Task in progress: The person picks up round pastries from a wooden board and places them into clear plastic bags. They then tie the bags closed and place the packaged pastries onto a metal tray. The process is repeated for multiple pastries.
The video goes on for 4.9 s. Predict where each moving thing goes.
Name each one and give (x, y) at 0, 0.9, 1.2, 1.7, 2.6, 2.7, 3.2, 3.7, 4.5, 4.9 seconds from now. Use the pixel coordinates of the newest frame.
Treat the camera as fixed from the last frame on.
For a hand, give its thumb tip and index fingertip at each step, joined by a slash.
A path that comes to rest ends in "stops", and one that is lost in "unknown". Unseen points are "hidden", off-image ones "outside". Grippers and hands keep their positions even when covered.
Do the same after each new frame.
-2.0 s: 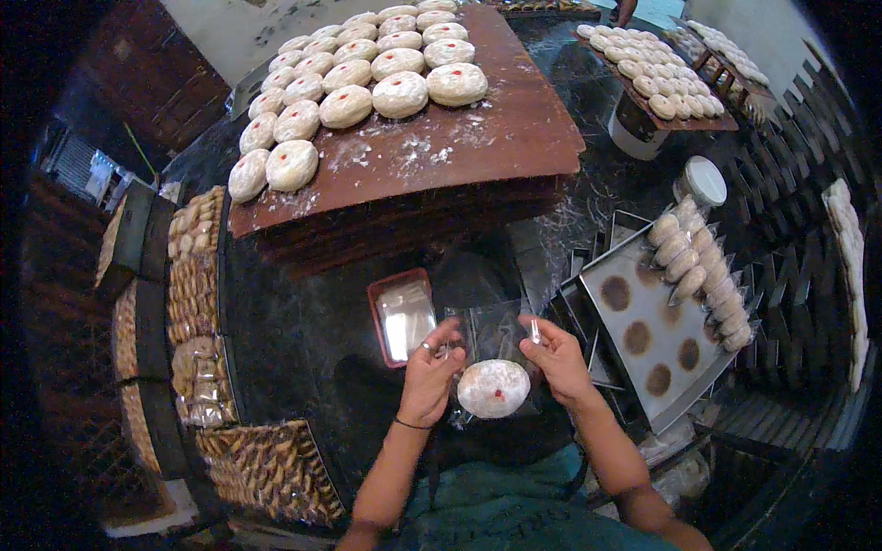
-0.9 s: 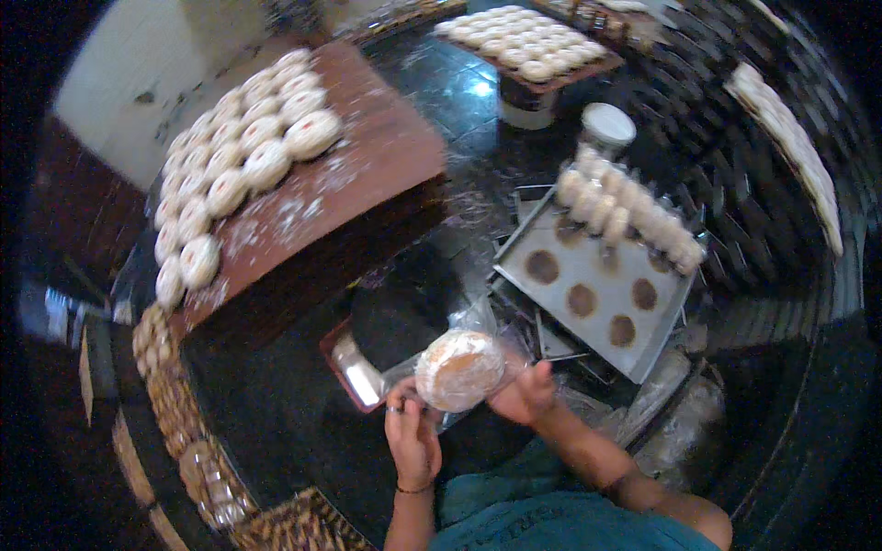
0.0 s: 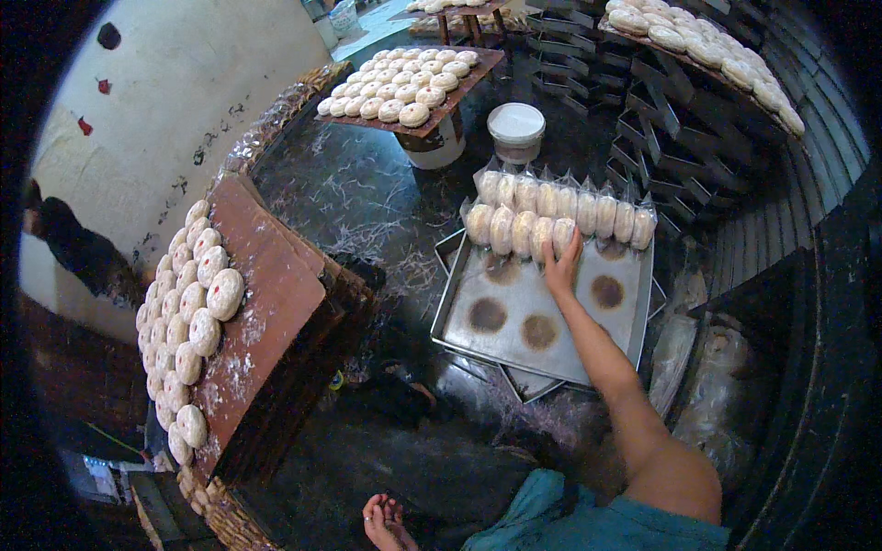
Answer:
powdered pastry in clear bag: (564, 237) (568, 271) stops
round powdered pastry with red dot: (192, 424) (192, 424) (192, 424) (192, 424) (192, 424) (192, 424) (192, 424) (192, 424) (222, 468) (261, 508)
clear plastic bag: hidden hidden hidden hidden (424, 520) (396, 525) outside outside outside outside
left hand: (373, 507)/(378, 496) outside/(350, 544) outside outside outside outside/(373, 549) outside/(284, 549) outside outside outside
right hand: (541, 243)/(580, 225) (495, 348)/(515, 321) (337, 508)/(333, 495) (392, 484)/(378, 471) (405, 509)/(401, 509) (386, 511)/(379, 512) outside outside (227, 506)/(184, 466) outside/(211, 502)

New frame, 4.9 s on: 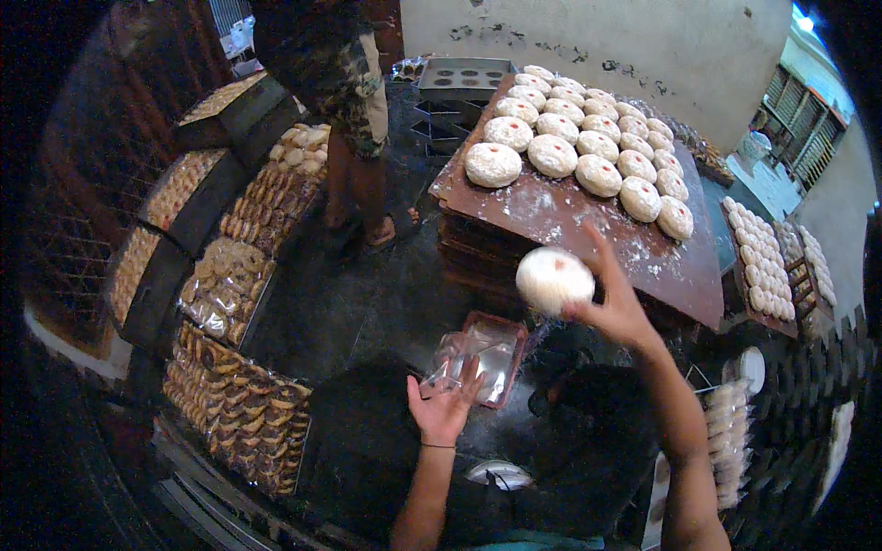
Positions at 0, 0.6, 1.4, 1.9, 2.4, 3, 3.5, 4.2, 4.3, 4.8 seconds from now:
round powdered pastry with red dot: (554, 281) (473, 361) (480, 359) (491, 346) (516, 357) (605, 434) (611, 434) (613, 402) (602, 415) (698, 418)
clear plastic bag: (452, 368) (463, 359) (483, 374) (498, 361) (554, 363) (638, 423) (631, 416) (623, 401) (614, 414) (712, 415)
left hand: (408, 376)/(450, 358) (396, 372)/(431, 345) (442, 368)/(480, 346) (467, 355)/(493, 334) (494, 355)/(533, 343) (604, 398)/(606, 392) (627, 389)/(623, 377) (595, 391)/(590, 396) (581, 405)/(577, 409) (681, 405)/(679, 400)
right hand: (560, 311)/(588, 223) (484, 384)/(499, 316) (529, 406)/(533, 383) (500, 431)/(499, 418) (577, 416)/(574, 401) (666, 395)/(656, 397) (655, 403)/(655, 397) (647, 415)/(643, 424) (631, 427)/(625, 434) (711, 429)/(700, 403)

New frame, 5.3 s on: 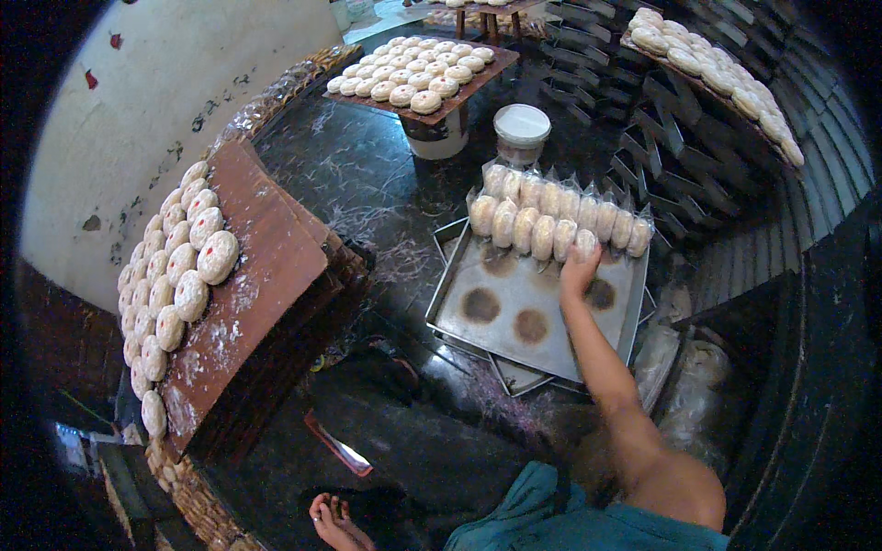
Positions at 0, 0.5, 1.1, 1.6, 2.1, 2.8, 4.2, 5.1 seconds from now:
round powdered pastry with red dot: (216, 256) (216, 256) (216, 256) (216, 256) (216, 256) (216, 256) (259, 422) (303, 529)
clear plastic bag: hidden hidden hidden hidden (347, 485) outside (308, 519) (300, 532)
left hand: (320, 505)/(322, 496) outside outside outside outside outside/(260, 550) (305, 540)/(302, 516) outside/(289, 528)
right hand: (571, 246)/(600, 241) (563, 250)/(594, 241) (345, 464)/(346, 455) (359, 461)/(350, 448) (348, 484)/(342, 485) outside (244, 480)/(214, 399) (317, 522)/(302, 500)

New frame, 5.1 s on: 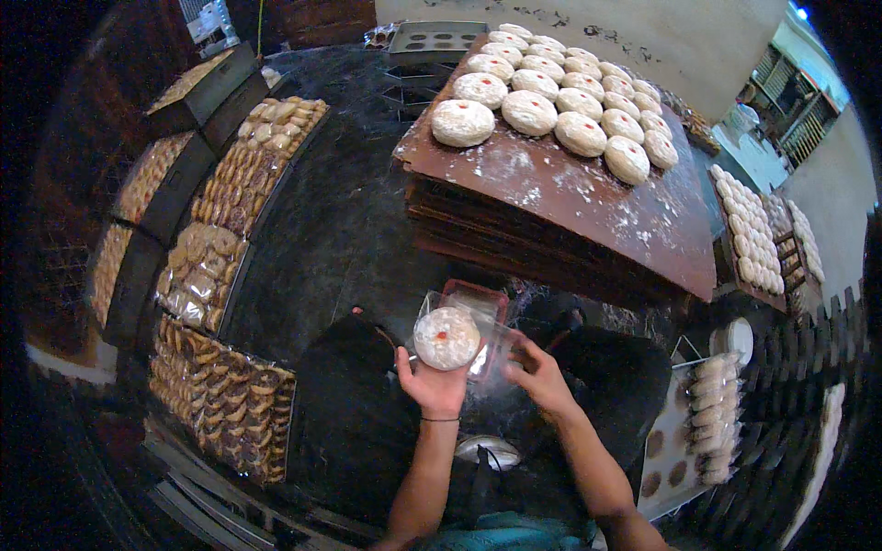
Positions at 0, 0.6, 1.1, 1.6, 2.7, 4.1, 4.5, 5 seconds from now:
round powdered pastry with red dot: (446, 337) (482, 335) (475, 335) (492, 346) (613, 418) (721, 428) stops
clear plastic bag: (458, 342) (486, 350) (485, 356) (497, 359) (632, 400) (729, 430) stops
left hand: (394, 350)/(433, 318) (438, 344)/(474, 317) (450, 344)/(471, 319) (457, 345)/(494, 327) (617, 374)/(612, 360) (643, 374)/(640, 365) (628, 372)/(619, 359) (621, 378)/(612, 367)
right hand: (510, 361)/(519, 330) (538, 423)/(539, 402) (489, 422)/(490, 410) (562, 401)/(556, 389) (654, 386)/(650, 381) (733, 439)/(730, 426) (726, 429)/(734, 443) (726, 422)/(732, 435)

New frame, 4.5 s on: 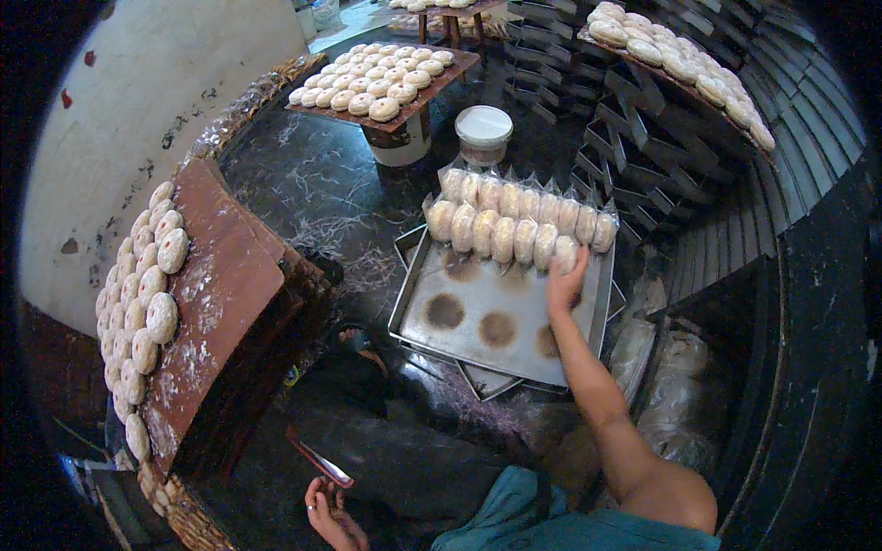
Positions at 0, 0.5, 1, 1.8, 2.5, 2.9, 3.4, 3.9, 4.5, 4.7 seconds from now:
round powdered pastry with red dot: (565, 253) (567, 254) (565, 289) hidden hidden (570, 277) stops
round powdered pastry with red dot: (136, 437) (136, 437) (136, 437) (136, 437) (136, 437) (136, 437) (136, 437) (136, 437) (225, 519) outside
clear plastic bag: (565, 253) (567, 254) (565, 289) hidden hidden (570, 277) stops
clear plastic bag: hidden hidden hidden hidden (383, 508) outside outside outside outside (290, 550)
left hand: (318, 497)/(317, 482) (331, 494)/(329, 482) (319, 530)/(317, 522) outside (336, 543)/(335, 530) outside/(271, 548) outside outside outside outside/(286, 550)
right hand: (560, 260)/(588, 249) (553, 250)/(580, 241) (534, 298)/(560, 287) (347, 473)/(335, 462) (374, 489)/(376, 490) outside outside (184, 527)/(162, 498) outside/(176, 516) outside

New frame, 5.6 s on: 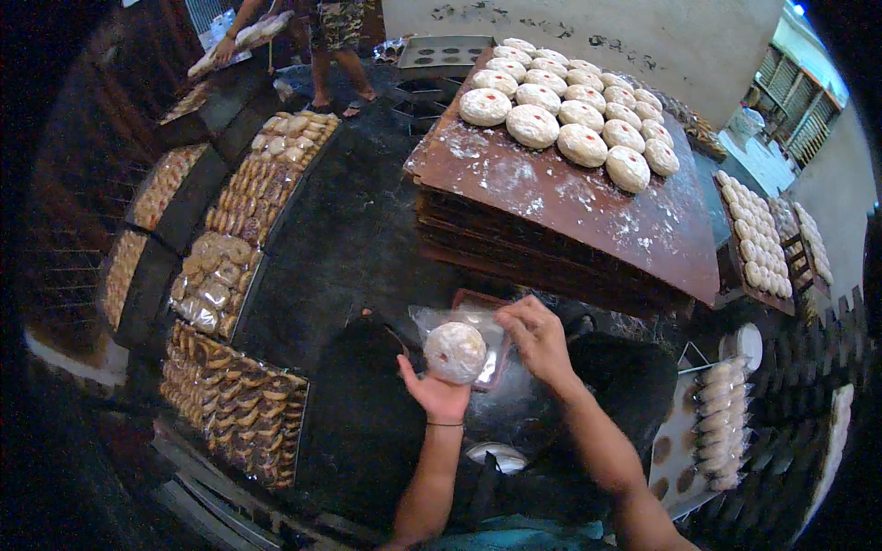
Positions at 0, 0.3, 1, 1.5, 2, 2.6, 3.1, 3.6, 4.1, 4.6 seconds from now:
round powdered pastry with red dot: (455, 353) (480, 344) (475, 333) (529, 356) (596, 418) (600, 415) (632, 372) (586, 406) (666, 410) (725, 457)
clear plastic bag: (456, 344) (478, 358) (486, 353) (537, 374) (619, 398) (627, 395) (656, 373) (607, 405) (696, 413) (730, 457)
left hand: (398, 358)/(438, 330) (440, 353)/(476, 332) (460, 347)/(481, 322) (488, 350)/(545, 339) (600, 376)/(602, 374) (609, 368)/(610, 360) (632, 379)/(628, 378) (574, 393)/(572, 405) (676, 406)/(675, 402) (639, 389)/(630, 381)
right hand: (501, 322)/(498, 318) (512, 399)/(501, 377) (492, 430)/(489, 417) (577, 392)/(584, 375) (652, 389)/(650, 391) (655, 387)/(650, 385) (683, 392)/(675, 390) (630, 419)/(625, 426) (711, 425)/(697, 397) (733, 450)/(735, 463)

